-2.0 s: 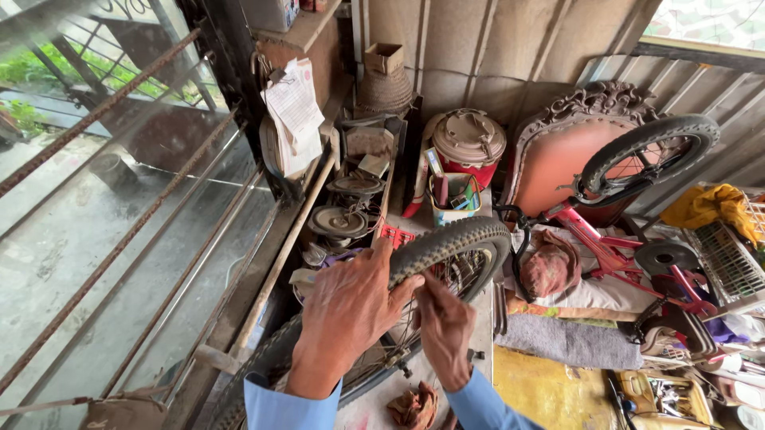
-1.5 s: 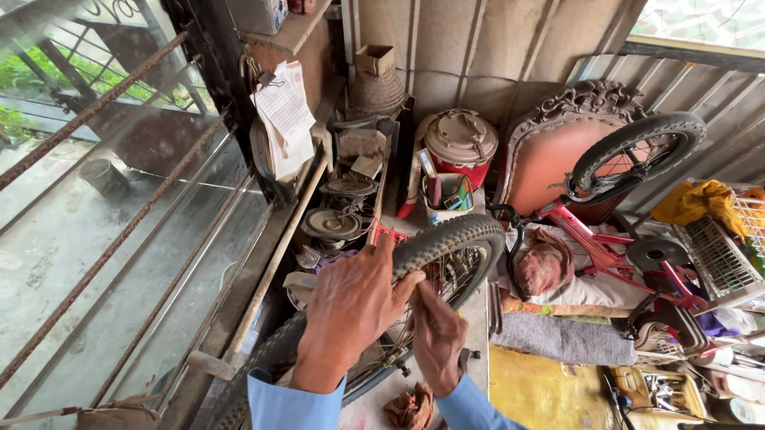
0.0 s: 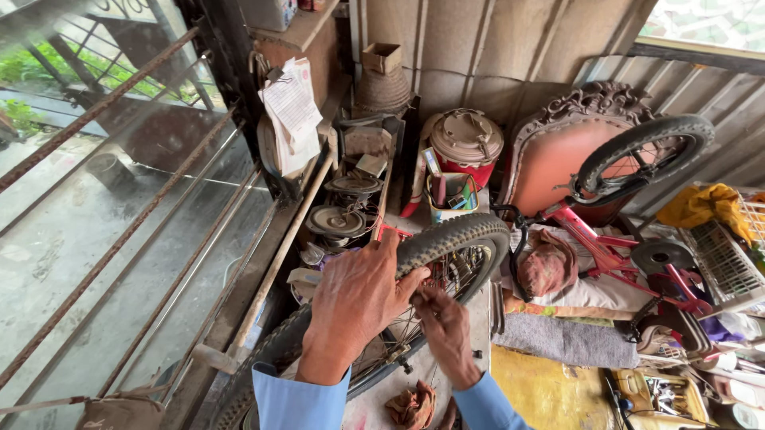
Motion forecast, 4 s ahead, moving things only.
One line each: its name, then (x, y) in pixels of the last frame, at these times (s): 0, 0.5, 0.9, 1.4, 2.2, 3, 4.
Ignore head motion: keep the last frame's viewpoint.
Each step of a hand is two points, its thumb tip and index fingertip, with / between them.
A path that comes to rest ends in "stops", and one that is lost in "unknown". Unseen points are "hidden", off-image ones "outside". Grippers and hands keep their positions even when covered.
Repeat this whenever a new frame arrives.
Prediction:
small piece of sandpaper: (422, 285) (423, 292) (414, 304) (418, 292) (425, 272) (409, 312) (410, 282)
left hand: (423, 274)/(389, 241) (426, 274)/(390, 234) (428, 278)/(392, 239) (425, 273)/(391, 235) (418, 273)/(384, 237) (423, 277)/(387, 237) (415, 262)/(381, 220)
right hand: (420, 300)/(414, 295) (423, 295)/(417, 303) (421, 316)/(416, 303) (421, 314)/(418, 295) (426, 285)/(421, 287) (417, 314)/(406, 315) (412, 309)/(411, 288)

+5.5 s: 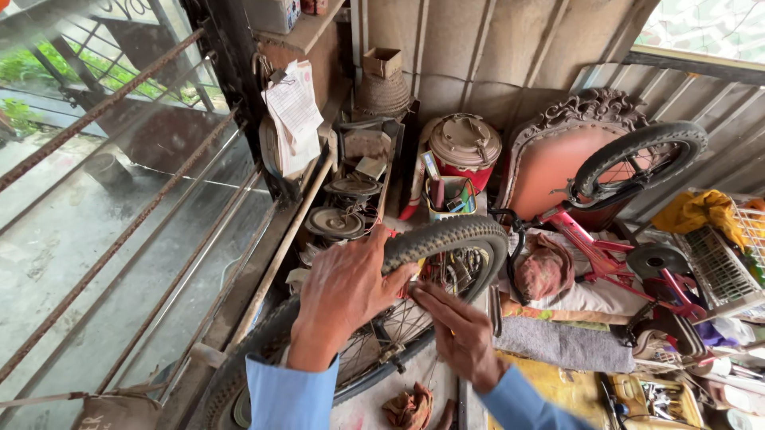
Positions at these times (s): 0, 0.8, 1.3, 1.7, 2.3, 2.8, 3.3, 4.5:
bicycle wheel with knobby tire: (360, 325) (354, 320) (351, 318) (351, 315) (351, 316) (350, 313) (349, 315) (355, 312)
small piece of sandpaper: (410, 287) hidden hidden hidden hidden hidden (391, 306) (396, 300)
left hand: (412, 267)/(382, 228) (406, 250)/(373, 223) (399, 249)/(370, 221) (401, 246)/(373, 213) (400, 246)/(372, 219) (399, 243)/(371, 218) (398, 246)/(369, 222) (400, 245)/(368, 229)
right hand: (434, 306)/(420, 290) (424, 279)/(405, 273) (426, 282)/(403, 265) (426, 293)/(400, 279) (431, 277)/(408, 261) (422, 284)/(400, 275) (419, 310)/(397, 309) (404, 317)/(395, 301)

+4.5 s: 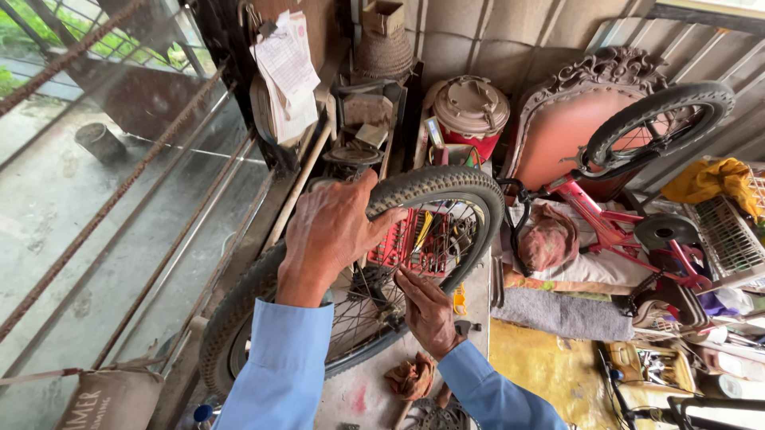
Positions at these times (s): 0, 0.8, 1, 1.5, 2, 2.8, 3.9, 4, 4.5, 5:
small piece of sandpaper: (398, 271) (400, 221) (391, 273) (396, 262) (401, 229) (400, 247) (406, 267) (403, 273) (408, 278) (398, 293)
left hand: (403, 213)/(368, 197) (398, 217)/(365, 198) (393, 213)/(362, 185) (395, 213)/(365, 193) (400, 220)/(369, 202) (408, 227)/(381, 202) (416, 229)/(389, 196) (413, 228)/(389, 197) (406, 223)/(377, 202) (400, 222)/(370, 202)
right hand: (406, 288)/(397, 272) (410, 242)/(401, 227) (407, 286)/(391, 268) (406, 273)/(392, 259) (411, 236)/(401, 226) (415, 256)/(399, 253) (415, 276)/(410, 260) (414, 280)/(406, 267) (419, 287)/(411, 273) (406, 305)/(400, 290)

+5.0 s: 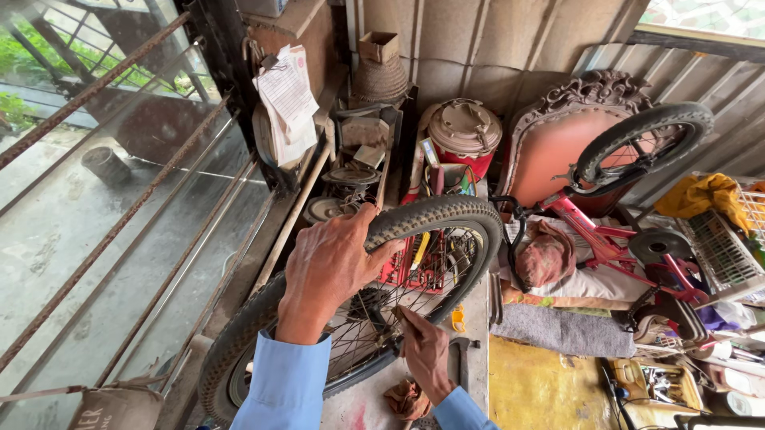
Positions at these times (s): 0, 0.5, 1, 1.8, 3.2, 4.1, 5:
small piece of sandpaper: (399, 313) (394, 331) (396, 328) (437, 244) (413, 302) (436, 249) (436, 240)
left hand: (400, 245)/(370, 225) (403, 244)/(375, 211) (407, 247)/(383, 220) (411, 251)/(386, 220) (398, 249)/(373, 226) (411, 250)/(385, 224) (408, 248)/(381, 221)
right hand: (407, 326)/(401, 310) (419, 339)/(399, 324) (417, 335)/(405, 322) (448, 252)/(439, 247) (423, 305)/(414, 296) (453, 264)/(434, 250) (462, 252)/(440, 247)

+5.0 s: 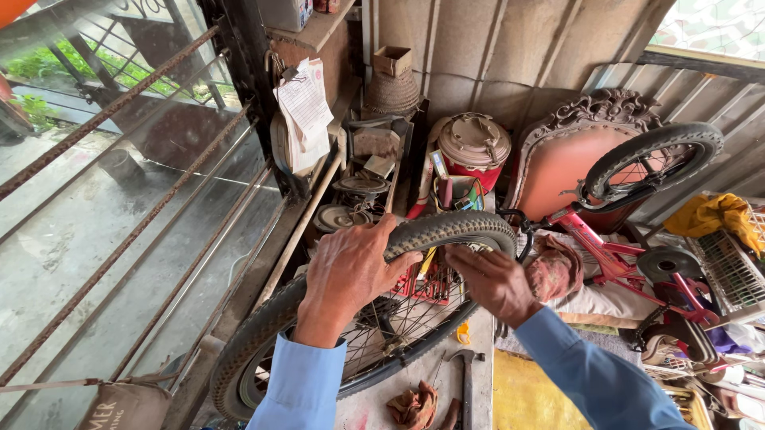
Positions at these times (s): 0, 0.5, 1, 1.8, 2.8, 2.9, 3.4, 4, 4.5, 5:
bicycle wheel with knobby tire: (367, 313) (366, 311) (365, 311) (363, 312) (365, 309) (366, 312) (367, 316) (378, 313) (359, 309) (350, 302)
small piece of sandpaper: (443, 251) (443, 252) (427, 304) (410, 310) (436, 277) (420, 303) (440, 281) (436, 306) (436, 289) (437, 278)
left hand: (417, 257)/(391, 230) (417, 254)/(391, 229) (410, 257)/(384, 232) (408, 255)/(380, 234) (417, 251)/(391, 228) (416, 252)/(390, 229) (427, 254)/(400, 219) (431, 256)/(405, 228) (415, 241)/(388, 220) (403, 242)/(376, 224)
right hand: (469, 264)/(448, 258) (466, 267)/(445, 259) (438, 312)/(431, 305) (416, 319)/(412, 310) (435, 287)/(433, 280) (419, 308)/(417, 298) (439, 297)/(446, 279) (432, 312)/(438, 303) (432, 300)/(436, 288) (437, 285)/(438, 279)

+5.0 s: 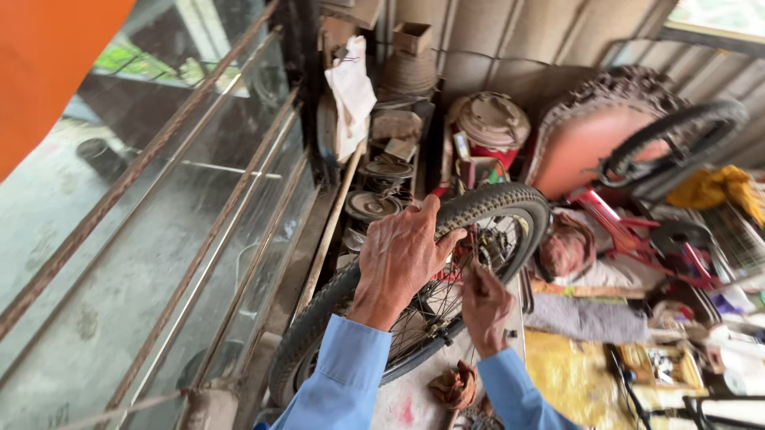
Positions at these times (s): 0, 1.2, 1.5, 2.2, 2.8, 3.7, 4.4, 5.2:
bicycle wheel with knobby tire: (410, 295) (421, 295) stops
small piece of sandpaper: (471, 264) (445, 274) (453, 254) (468, 246) (451, 271) (426, 318) stops
left hand: (461, 232)/(430, 215) (438, 240)/(406, 221) (440, 243)/(405, 230) (441, 248)/(409, 229) (442, 246)/(410, 228) (441, 250)/(407, 230) (437, 248)/(406, 230) (445, 251)/(412, 231)
right hand: (472, 271)/(471, 265) (449, 277)/(442, 275) (460, 261)/(455, 255) (470, 261)/(468, 249) (456, 279)/(451, 270) (441, 325)/(432, 312) (434, 320)/(426, 312) (435, 320)/(428, 311)

